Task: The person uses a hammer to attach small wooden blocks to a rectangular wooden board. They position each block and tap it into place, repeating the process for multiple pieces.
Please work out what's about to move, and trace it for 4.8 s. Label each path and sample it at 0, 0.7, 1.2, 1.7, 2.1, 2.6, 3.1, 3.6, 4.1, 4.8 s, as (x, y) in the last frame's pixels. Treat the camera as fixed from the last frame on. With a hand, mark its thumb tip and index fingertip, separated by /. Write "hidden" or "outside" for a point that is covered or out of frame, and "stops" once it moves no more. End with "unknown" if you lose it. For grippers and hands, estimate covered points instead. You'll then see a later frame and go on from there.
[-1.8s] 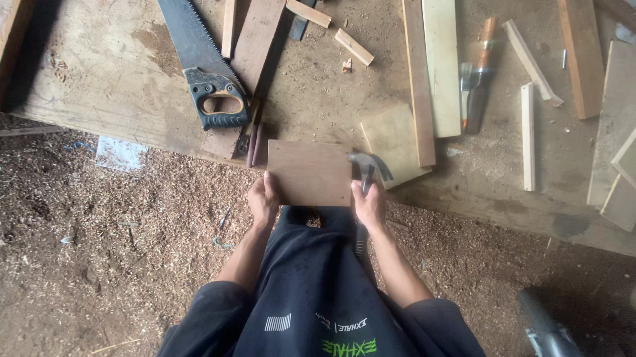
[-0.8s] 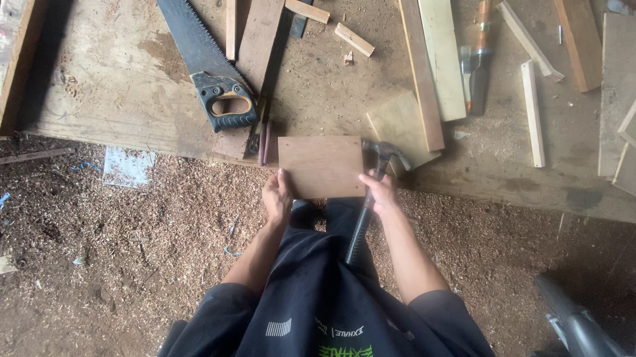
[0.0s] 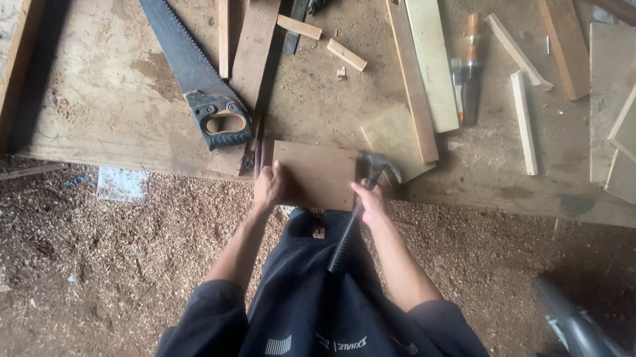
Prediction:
claw hammer with dark handle: (360, 206) (358, 208) (392, 209) (399, 198) (374, 180) (343, 172) (347, 173) (332, 178) (328, 157) (322, 174)
left hand: (276, 163)/(275, 177) (277, 173)/(280, 188) (275, 170)/(276, 186) (275, 170)/(277, 186) (276, 173)/(278, 184) (282, 181)/(284, 186) (286, 175)/(288, 181) (284, 175)/(287, 181) (286, 172)/(286, 182) (277, 171)/(282, 180)
right hand: (352, 184)/(361, 182) (353, 189)/(361, 186) (373, 180)/(382, 179) (392, 197)/(395, 187) (364, 167)/(374, 142) (342, 172)/(340, 152) (363, 188)/(345, 179) (319, 204)/(322, 199) (312, 168)/(321, 171) (305, 206)/(316, 206)

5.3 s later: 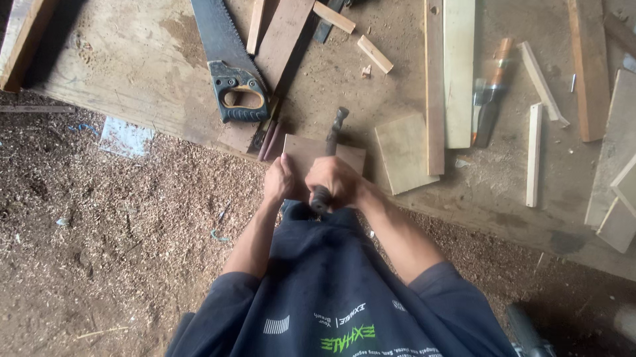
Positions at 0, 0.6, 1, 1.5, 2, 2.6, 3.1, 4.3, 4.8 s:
claw hammer with dark handle: (328, 159) (314, 158) (350, 156) (346, 179) (352, 176) (374, 161) (385, 132) stops
left hand: (284, 155)/(286, 164) (285, 154)/(289, 165) (280, 159)/(285, 166) (283, 164)/(285, 169) (285, 167)/(287, 174) (280, 153)/(282, 164) (275, 144)/(277, 155) (281, 158)/(285, 172) (280, 167)/(285, 174)
right hand: (310, 202)/(319, 195) (291, 201)/(293, 198) (328, 177)/(339, 184) (322, 219)/(325, 214) (333, 208)/(336, 197) (362, 185)/(368, 173) (377, 150)/(387, 142) (348, 154)/(365, 158) (349, 156)/(362, 160)

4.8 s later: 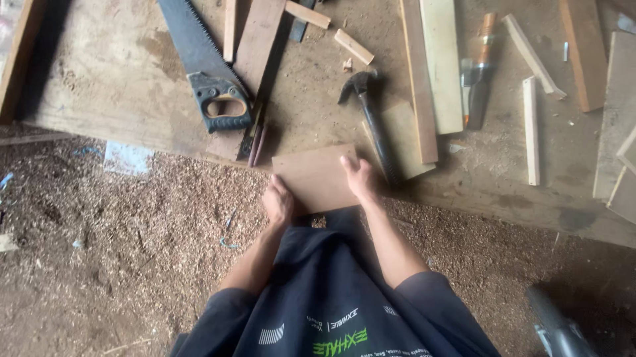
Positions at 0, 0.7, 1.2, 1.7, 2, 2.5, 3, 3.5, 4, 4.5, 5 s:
claw hammer with dark handle: (374, 127) (374, 127) (374, 127) (374, 127) (374, 127) (374, 127) (374, 127) (374, 127) (374, 127) (376, 139) (363, 176)
left hand: (275, 177)/(283, 183) (272, 161)/(281, 172) (277, 183)/(285, 186) (275, 150)/(280, 161) (278, 152)/(278, 162) (280, 148)/(277, 164) (285, 176)/(283, 185) (284, 171)/(281, 177) (285, 169)/(283, 179) (275, 164)/(276, 171) (272, 170)/(275, 176)
right hand: (343, 157)/(359, 160) (345, 157)/(359, 162) (342, 158)/(358, 161) (350, 158)/(363, 164) (351, 162)/(362, 162) (348, 162)/(342, 163) (348, 165)/(349, 165) (351, 169)/(365, 171) (352, 180)/(356, 176) (380, 177)/(386, 167) (373, 206)/(385, 179)

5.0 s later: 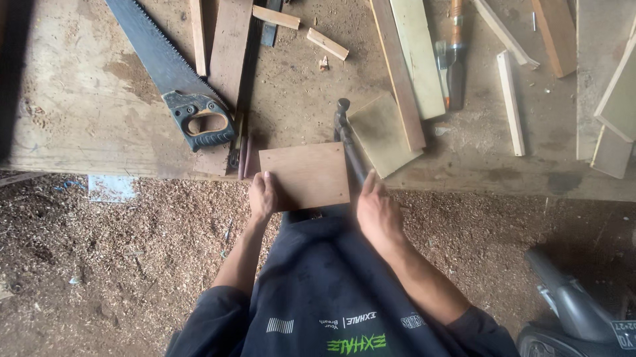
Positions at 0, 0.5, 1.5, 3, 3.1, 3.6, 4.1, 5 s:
rectangular brown wooden board with two legs: (304, 177) (307, 173) (310, 182) (310, 135) (313, 128) (322, 120) (309, 128) (306, 126)
claw hammer with dark handle: (358, 164) (346, 156) (382, 101) (373, 105) (373, 105) (379, 104) stops
left hand: (265, 172)/(269, 178) (268, 172)/(272, 178) (271, 173)/(272, 184) (258, 131)/(273, 135) (260, 129)/(275, 133) (286, 144)/(295, 121) (282, 152)/(282, 136) (292, 159)/(283, 137)
right hand: (371, 193)/(379, 165) (348, 217)/(351, 196) (382, 102)/(384, 108) (379, 116)/(385, 107) (378, 96)/(368, 95) (377, 103)/(363, 92) (353, 131)/(347, 108) (358, 74)/(355, 66)

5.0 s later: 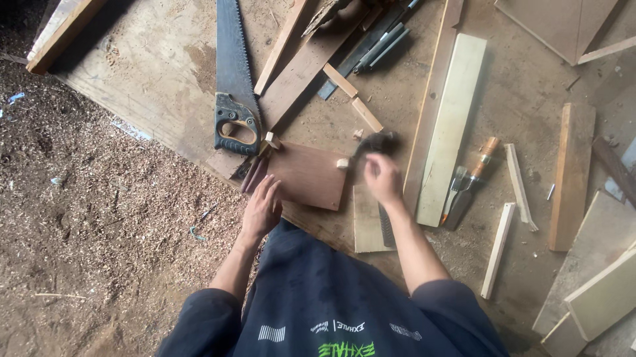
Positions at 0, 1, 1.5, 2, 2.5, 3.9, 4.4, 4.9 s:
rectangular brown wooden board with two legs: (306, 176) (295, 185) (295, 185) (295, 185) (294, 174) (297, 179) stops
claw hammer with dark handle: (381, 186) (381, 186) (381, 186) (377, 194) (364, 246) (397, 223) (399, 216) (401, 216)
small light wooden block: (368, 115) (325, 199) (325, 248) (298, 208) (294, 182) (300, 185) stops
left hand: (278, 203)/(279, 181) (327, 207)/(325, 190) (313, 247)/(309, 235) (282, 215)/(282, 216) (301, 215)/(308, 200) (311, 207)/(318, 193) (312, 211)/(316, 197) (312, 213)/(317, 199)
right hand: (368, 162)/(368, 155) (330, 216)/(322, 206) (348, 246)/(351, 231) (369, 199)/(377, 189) (350, 250)/(359, 242) (366, 239)/(379, 226) (366, 236)/(389, 225) (368, 239)/(387, 226)

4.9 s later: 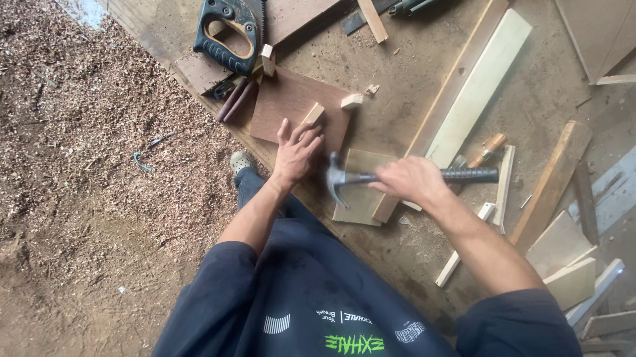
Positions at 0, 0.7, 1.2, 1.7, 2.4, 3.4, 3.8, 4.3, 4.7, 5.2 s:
rectangular brown wooden board with two legs: (301, 111) (305, 112) (302, 113) (300, 112) (300, 113) (293, 108) (295, 99) (296, 112) (294, 98) (294, 98)
claw hammer with dark handle: (407, 178) (417, 174) (418, 177) (409, 181) (411, 164) (426, 176) (403, 183) (377, 188) (373, 194) (367, 195)
small light wooden block: (311, 118) (313, 118) (311, 118) (309, 118) (308, 117) (301, 109) (310, 116) (319, 124) (304, 118) (322, 126)
left hand: (312, 150)/(322, 136) (312, 151)/(322, 137) (314, 152)/(322, 138) (311, 153)/(321, 137) (309, 150)/(320, 135) (305, 140)/(314, 122) (300, 119)/(305, 105) (314, 136)/(313, 127) (306, 125)/(312, 114) (320, 132)/(330, 122)
right hand: (372, 192)/(394, 183) (382, 184)/(411, 180) (386, 192)/(411, 187) (380, 195)/(397, 183) (380, 182)/(402, 172) (409, 178)/(414, 173) (391, 182)/(396, 173) (365, 184)/(371, 187) (364, 187)/(368, 190) (358, 191)/(363, 186)

